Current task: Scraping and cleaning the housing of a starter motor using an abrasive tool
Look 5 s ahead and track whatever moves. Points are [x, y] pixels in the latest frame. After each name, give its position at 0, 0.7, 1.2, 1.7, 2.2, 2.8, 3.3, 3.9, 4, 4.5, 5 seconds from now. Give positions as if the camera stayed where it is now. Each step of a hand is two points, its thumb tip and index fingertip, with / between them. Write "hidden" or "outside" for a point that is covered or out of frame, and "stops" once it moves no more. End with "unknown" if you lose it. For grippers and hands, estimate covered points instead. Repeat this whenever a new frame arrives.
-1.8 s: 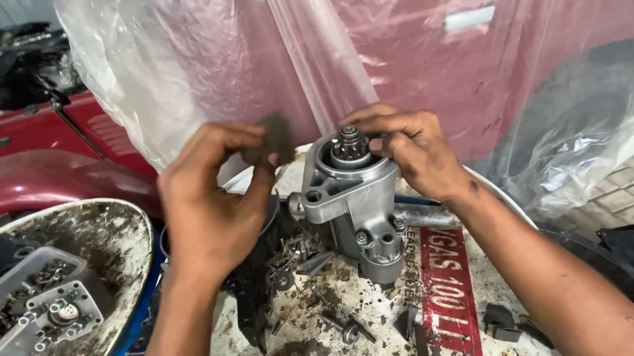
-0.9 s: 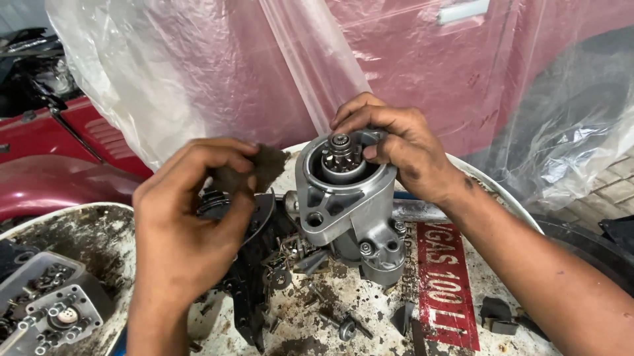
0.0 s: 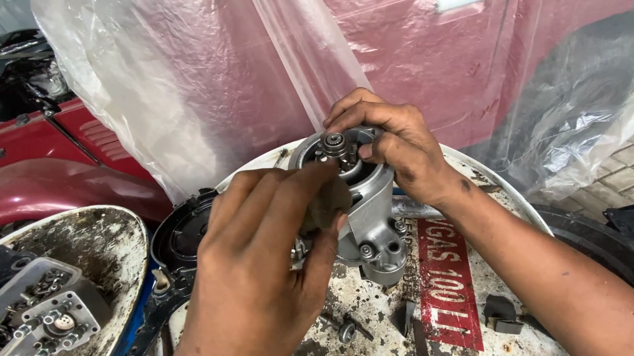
dark brown piece of sandpaper: [327, 203] [284, 189] [231, 182] [272, 179] [255, 193] [290, 202] [283, 201] [296, 206] [258, 180] [226, 177] [271, 196]
silver starter motor: [359, 211] [352, 210] [354, 208] [349, 207] [351, 207] [351, 211] [354, 207] [354, 208] [340, 207] [347, 207] [352, 207]
left hand: [339, 213]/[330, 169] [319, 202]/[295, 196] [261, 173]/[240, 167] [314, 193]/[297, 180] [312, 194]/[277, 173] [325, 185]/[309, 190] [333, 192]/[310, 185] [319, 176]/[309, 184] [239, 180]/[265, 185] [262, 158]/[243, 161] [307, 165]/[299, 188]
right hand: [369, 156]/[331, 137] [368, 155]/[342, 135] [368, 147]/[340, 138] [362, 146]/[342, 133] [366, 142]/[341, 132] [362, 145]/[334, 139] [365, 142]/[336, 133] [363, 141]/[338, 136] [358, 143]/[334, 134] [363, 141]/[339, 138] [364, 143]/[339, 136]

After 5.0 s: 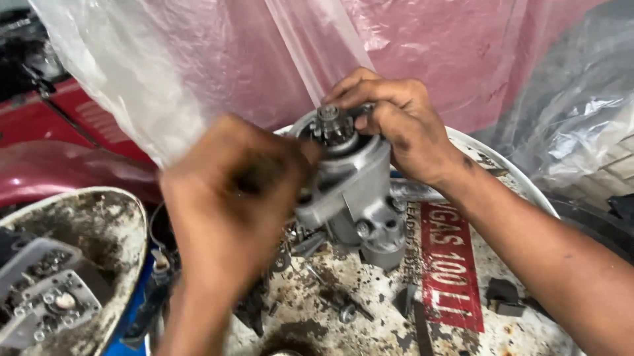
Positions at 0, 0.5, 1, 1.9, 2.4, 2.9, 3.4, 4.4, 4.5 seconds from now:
dark brown piece of sandpaper: [266, 173] [238, 169] [207, 146] [252, 167] [220, 140] [272, 97] [260, 63] [267, 130] [264, 133]
left hand: [304, 141]/[295, 164] [277, 149]/[254, 158] [248, 116]/[215, 134] [287, 151]/[277, 149] [235, 128]/[211, 105] [303, 100]/[304, 88] [272, 58]/[261, 45] [293, 123]/[284, 129] [291, 130]/[282, 136]
right hand: [364, 120]/[338, 113] [365, 117]/[335, 112] [366, 109]/[335, 114] [365, 119]/[336, 112] [362, 124]/[330, 112] [364, 131]/[330, 114] [366, 132]/[327, 74] [363, 115]/[319, 82] [364, 117]/[319, 84]

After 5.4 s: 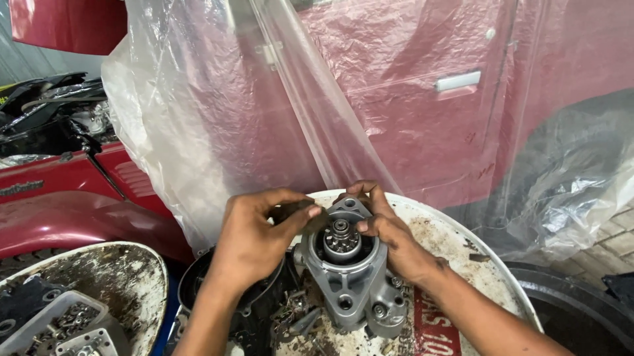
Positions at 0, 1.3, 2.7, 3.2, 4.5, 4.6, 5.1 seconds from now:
dark brown piece of sandpaper: [302, 217] [325, 194] [290, 227] [315, 231] [378, 195] [365, 204] [362, 212]
left hand: [317, 213]/[316, 203] [345, 200]/[345, 187] [295, 225]/[295, 218] [319, 236]/[310, 244] [321, 239]/[329, 218] [323, 243]/[325, 221] [333, 242]/[327, 222]
right hand: [362, 222]/[350, 194] [360, 231]/[350, 169] [361, 227]/[351, 170] [356, 227]/[346, 174] [401, 221]/[382, 180] [381, 222]/[368, 185] [382, 219]/[372, 203]

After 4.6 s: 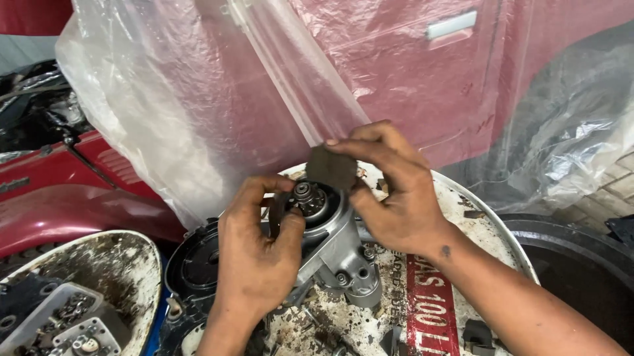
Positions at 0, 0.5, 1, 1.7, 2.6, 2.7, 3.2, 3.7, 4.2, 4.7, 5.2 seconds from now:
dark brown piece of sandpaper: [332, 168] [329, 178] [310, 203] [317, 192] [329, 172] [340, 162] [331, 196] [350, 163] [333, 205] [350, 166] [364, 165]
left hand: [290, 215]/[292, 191] [304, 213]/[296, 192] [305, 215]/[295, 197] [299, 221]/[298, 208] [300, 216]/[299, 205] [301, 217]/[300, 203] [300, 214]/[298, 202] [300, 216]/[298, 205] [300, 214]/[298, 205] [303, 214]/[299, 203] [305, 214]/[294, 207]
right hand: [348, 188]/[336, 146] [351, 184]/[338, 167] [326, 202]/[312, 210] [325, 188]/[305, 198] [347, 171]/[325, 171] [362, 161]/[338, 155] [346, 185]/[315, 202] [384, 159]/[348, 158] [353, 205]/[325, 197] [363, 165]/[337, 160] [376, 166]/[368, 135]

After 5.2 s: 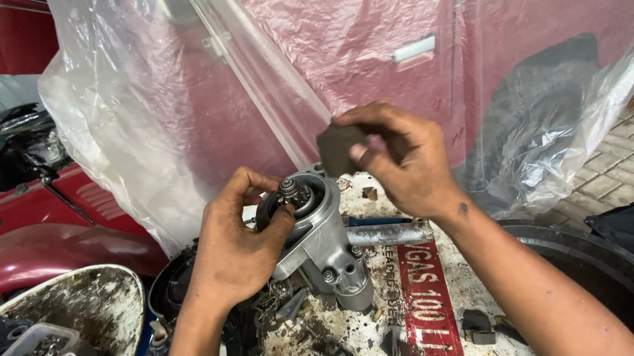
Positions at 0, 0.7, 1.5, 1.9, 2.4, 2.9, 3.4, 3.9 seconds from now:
dark brown piece of sandpaper: [344, 149] [349, 128] [295, 203] [281, 227] [266, 234] [267, 221] [265, 206] [255, 208]
silver starter motor: [314, 243] [317, 239] [319, 250] [314, 252] [311, 257] [301, 251] [297, 240] [297, 240]
left hand: [291, 206]/[280, 199] [291, 207]/[280, 200] [261, 189]/[268, 213] [260, 181]/[275, 208] [253, 182]/[276, 199] [183, 248]/[247, 197] [231, 196]/[227, 197] [215, 209]/[248, 199]
right hand: [355, 148]/[345, 122] [354, 133]/[348, 115] [305, 216]/[293, 186] [302, 231]/[285, 212] [289, 235]/[274, 224] [293, 238]/[303, 205] [327, 209]/[313, 217] outside

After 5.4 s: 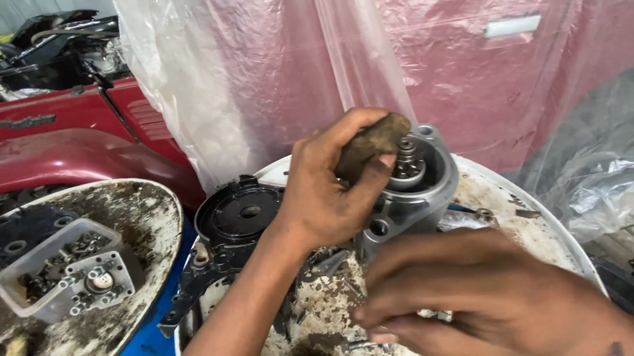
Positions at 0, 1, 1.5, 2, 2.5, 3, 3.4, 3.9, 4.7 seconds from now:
dark brown piece of sandpaper: [374, 143] [364, 137] [357, 138] [360, 139] [359, 138] [356, 139] [348, 132] stops
silver starter motor: [406, 203] [405, 203] [403, 207] [403, 208] [403, 207] [401, 208] [391, 203] [395, 206] [411, 202]
small thin metal pin: hidden hidden [412, 178] [407, 179] [407, 181] [407, 183] [379, 182] [396, 179] [424, 139]
left hand: [394, 153]/[401, 136] [383, 142]/[378, 117] [379, 145]/[376, 122] [379, 147]/[378, 122] [380, 147]/[377, 124] [379, 147]/[375, 125] [368, 141]/[372, 126] [367, 141]/[370, 128] [361, 126]/[359, 127]
right hand: [378, 330]/[355, 313] [419, 189]/[405, 171] [420, 196]/[423, 180] [417, 194]/[416, 186] [414, 200]/[418, 188] [414, 198]/[422, 189] [386, 195]/[385, 192] [413, 189]/[413, 183] [436, 151]/[436, 146]

